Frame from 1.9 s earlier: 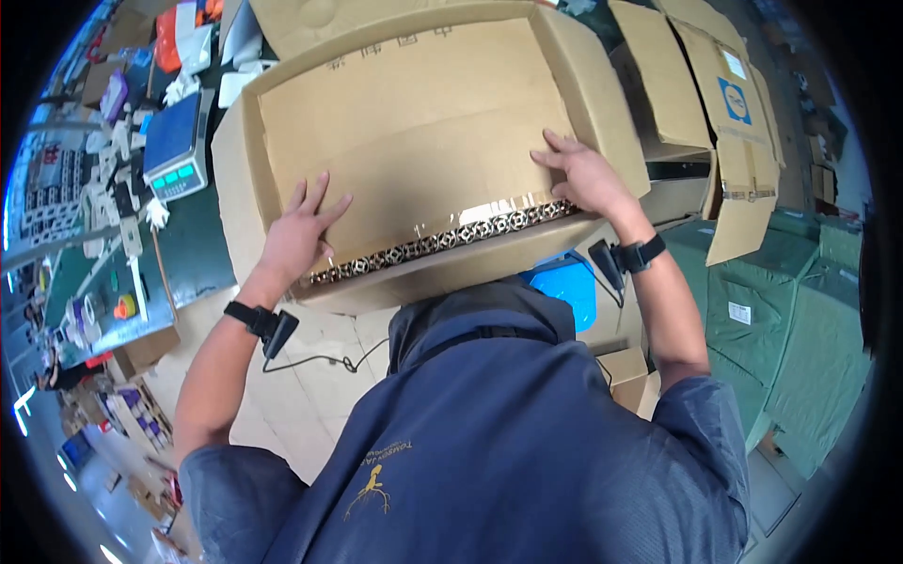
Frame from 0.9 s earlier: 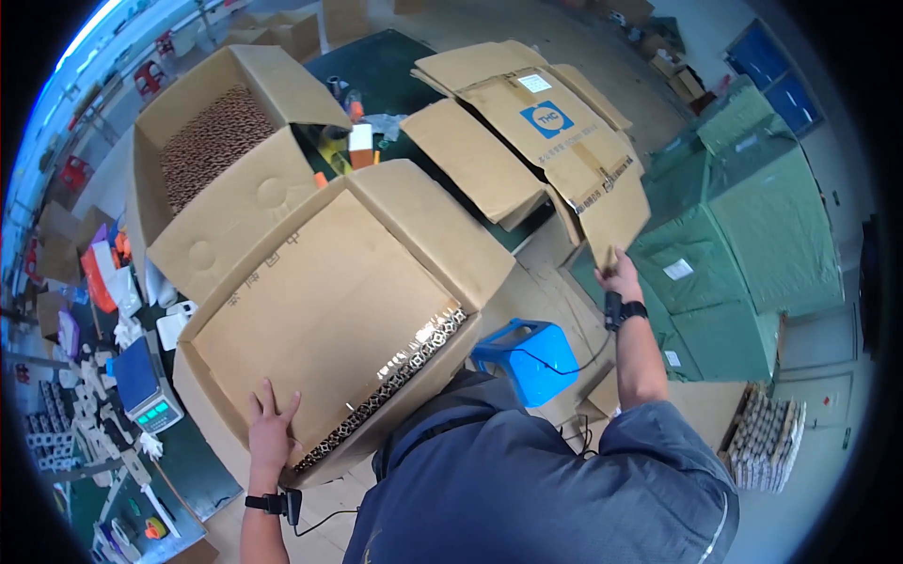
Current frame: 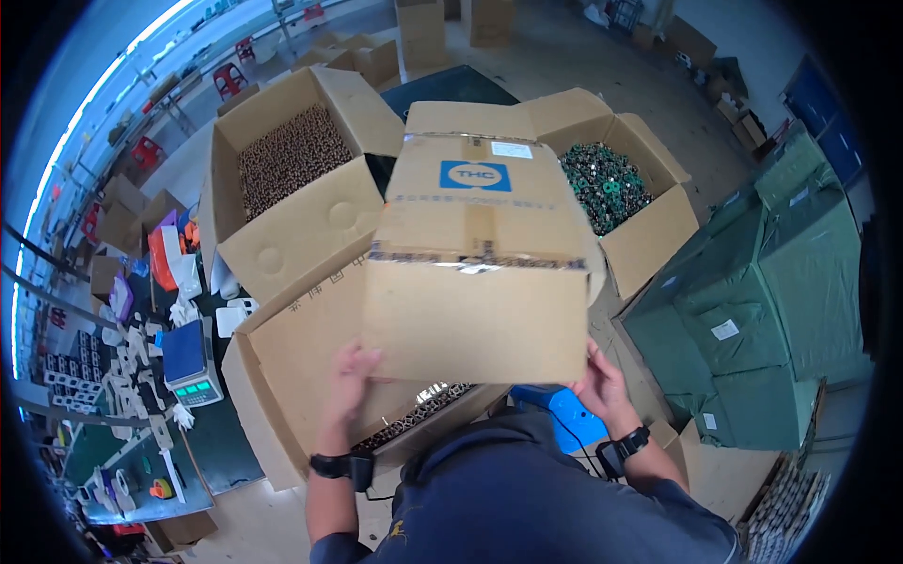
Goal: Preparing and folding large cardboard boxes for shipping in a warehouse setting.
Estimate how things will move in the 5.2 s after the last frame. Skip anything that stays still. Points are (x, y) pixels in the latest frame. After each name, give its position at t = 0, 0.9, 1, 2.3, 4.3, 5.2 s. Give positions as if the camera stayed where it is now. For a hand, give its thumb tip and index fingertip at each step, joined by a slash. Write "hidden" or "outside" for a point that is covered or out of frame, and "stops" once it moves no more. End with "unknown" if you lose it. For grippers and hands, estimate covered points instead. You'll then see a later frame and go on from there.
flattened cardboard sheet with blue THC logo: (477, 211) (370, 289) (366, 296) (414, 252) (366, 300) (380, 302)
cardboard box of green and metal parts: (607, 190) (587, 171) (590, 164) (588, 191) stops
left hand: (373, 350)/(377, 341) (265, 458)/(267, 447) (267, 464)/(269, 454) (377, 372)/(357, 360) (386, 390)/(386, 387) (468, 338)/(472, 334)
right hand: (591, 353)/(569, 334) (559, 256)/(567, 224) (567, 244)/(579, 211) (614, 382)/(621, 369) unknown

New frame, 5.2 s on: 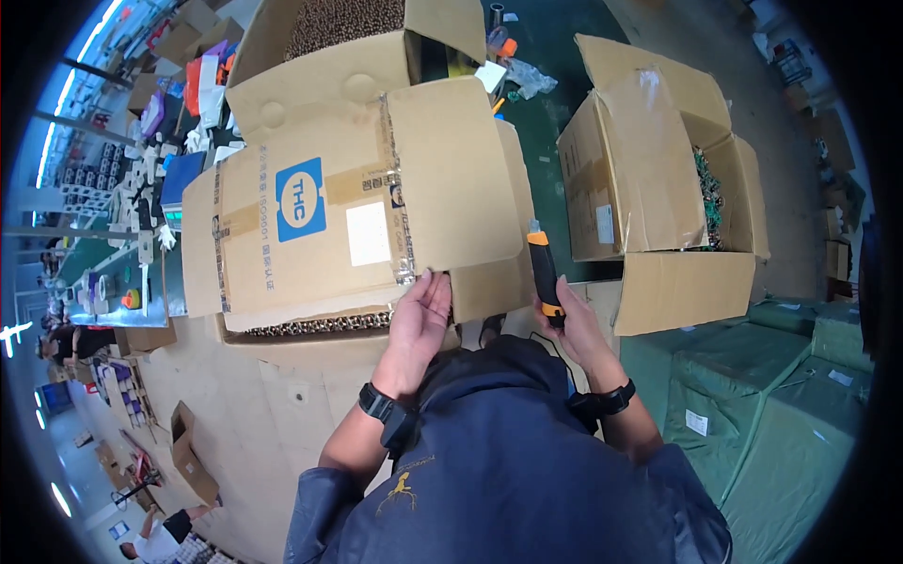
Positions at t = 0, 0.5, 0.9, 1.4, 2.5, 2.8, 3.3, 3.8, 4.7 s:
flattened cardboard sheet with blue THC logo: (339, 197) (347, 195) (352, 201) (349, 201) (360, 207) (360, 213) (359, 218) (345, 220) (343, 207)
black and orange utility knife: (545, 275) (545, 282) (534, 282) (529, 274) (502, 155) (486, 144) (472, 131) (478, 158) (510, 191)
left hand: (422, 272)/(431, 271) (427, 288)/(432, 282) (451, 283)/(454, 268) (473, 264)/(484, 232) (474, 97)/(469, 97) (471, 105)/(466, 108) (471, 109)/(469, 112) (450, 89)/(455, 88) (354, 323)/(360, 316)
right hand: (554, 283)/(538, 277) (543, 305)/(536, 283) (540, 297)/(534, 286) (536, 283)/(532, 292) (511, 190)/(516, 188) (498, 179)/(514, 162) (490, 162)/(505, 141) (503, 191)/(521, 172) (510, 204)/(526, 196)

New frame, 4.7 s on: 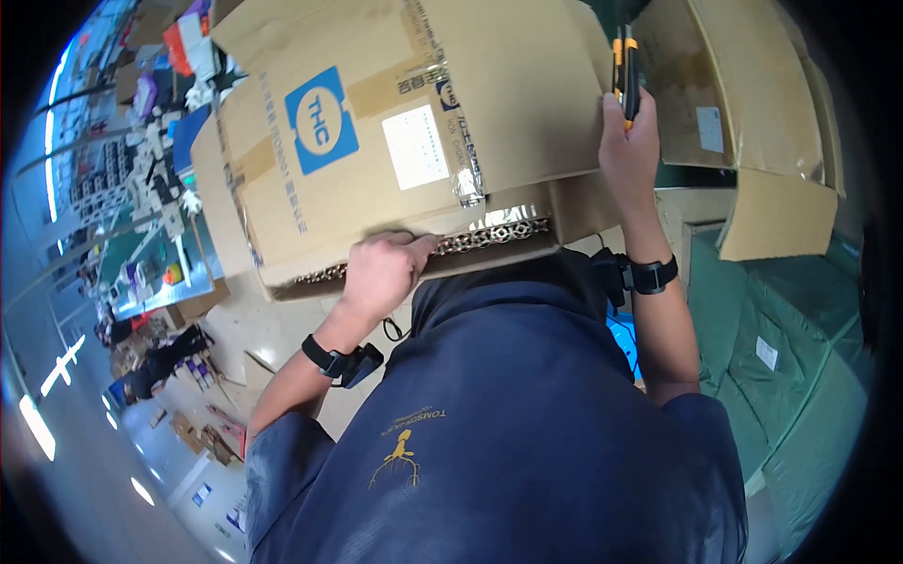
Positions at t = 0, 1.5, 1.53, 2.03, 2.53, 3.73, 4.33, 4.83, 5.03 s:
flattened cardboard sheet with blue THC logo: (388, 113) (361, 92) (363, 89) (391, 99) (405, 103) (422, 101) stops
black and orange utility knife: (626, 78) (610, 72) (606, 74) (599, 133) (607, 58) (578, 23) (590, 14) (582, 11) (580, 9)
left hand: (424, 253)/(429, 243) (381, 266)/(381, 265) (385, 267)/(384, 267) outside (567, 1)/(559, 2) outside stops
right hand: (609, 94)/(622, 86) (595, 92)/(609, 84) (593, 93)/(607, 85) (576, 171)/(599, 137) (597, 87)/(616, 71) (575, 69)/(600, 32) (599, 63)/(613, 26) (590, 67)/(607, 30) (584, 62)/(603, 24)

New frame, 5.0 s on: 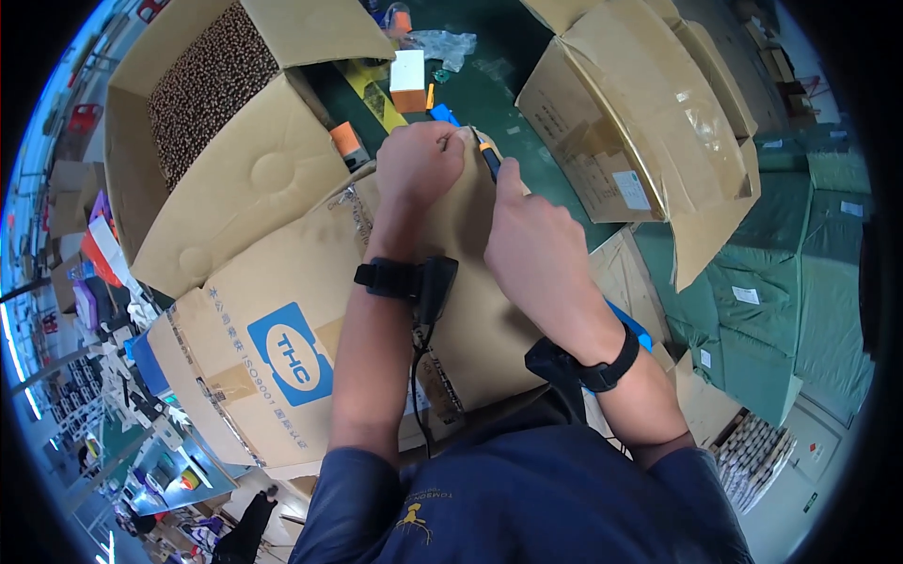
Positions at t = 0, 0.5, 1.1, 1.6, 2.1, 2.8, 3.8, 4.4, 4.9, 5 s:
black and orange utility knife: (491, 161) (493, 163) (491, 156) (501, 169) (501, 167) (506, 175) (510, 183) (514, 192) (519, 196) (519, 202)
right hand: (515, 224)/(518, 168) (520, 227)/(523, 172) (519, 218)/(520, 166) (534, 233)/(533, 184) (538, 219)/(535, 186) (547, 234)/(540, 188) (552, 236)/(545, 201) (547, 237)/(544, 205) (564, 257)/(555, 221) (564, 259)/(555, 224)

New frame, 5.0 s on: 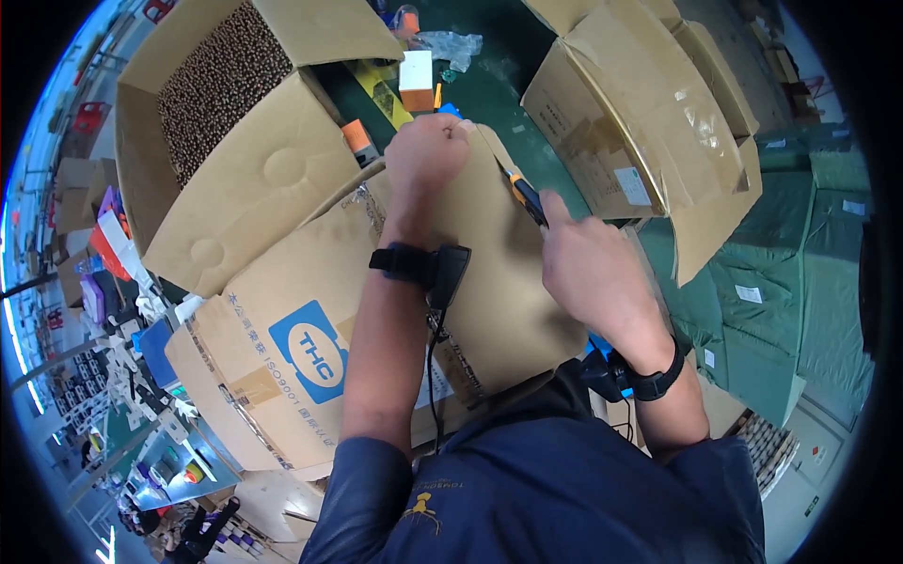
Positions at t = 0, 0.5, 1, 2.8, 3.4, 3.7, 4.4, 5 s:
black and orange utility knife: (525, 195) (522, 191) (525, 172) (529, 166) (525, 172) (521, 167) (545, 186) (527, 177)
left hand: (470, 124)/(459, 132) (488, 123)/(474, 133) (479, 107)/(468, 116) (476, 106)/(468, 115) (474, 106)/(469, 115) (481, 108)/(471, 116) (483, 106)/(473, 116) (476, 109)/(466, 115)
right hand: (568, 249)/(559, 216) (559, 249)/(542, 189) (558, 210)/(538, 166) (541, 187)/(557, 184) (546, 198)/(551, 188) (534, 185)/(541, 178) (547, 203)/(560, 196) (541, 196)/(548, 186)

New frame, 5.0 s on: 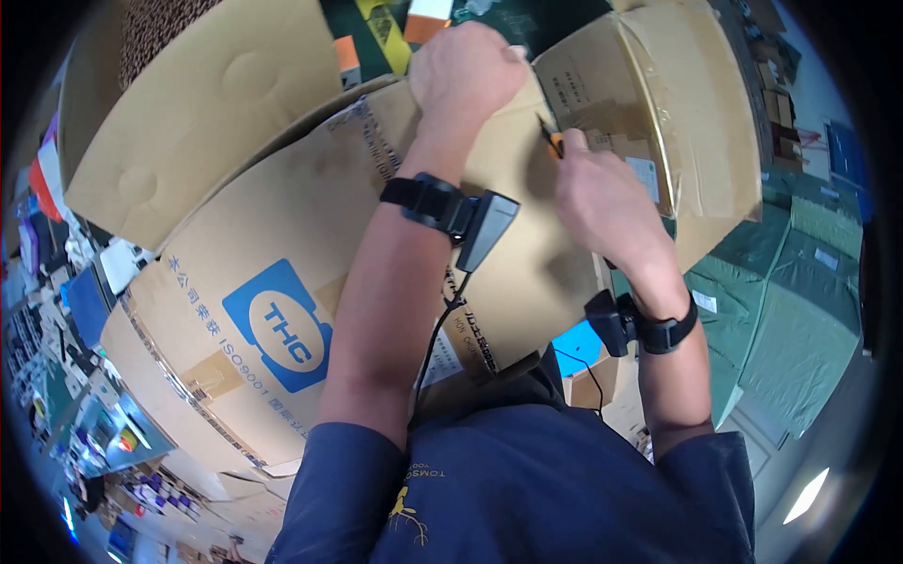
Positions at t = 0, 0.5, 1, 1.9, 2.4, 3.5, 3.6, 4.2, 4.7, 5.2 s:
black and orange utility knife: (559, 147) (572, 179) (566, 173) (571, 190) (563, 181) (570, 197) (565, 195) (571, 208) (569, 202) (579, 224)
right hand: (573, 173)/(578, 163) (588, 214)/(592, 198) (587, 213)/(585, 192) (596, 231)/(590, 205) (587, 222)/(582, 199) (588, 240)/(585, 219) (584, 236)/(582, 216) (591, 251)/(589, 232) (592, 239)/(585, 216) (601, 261)/(599, 241)

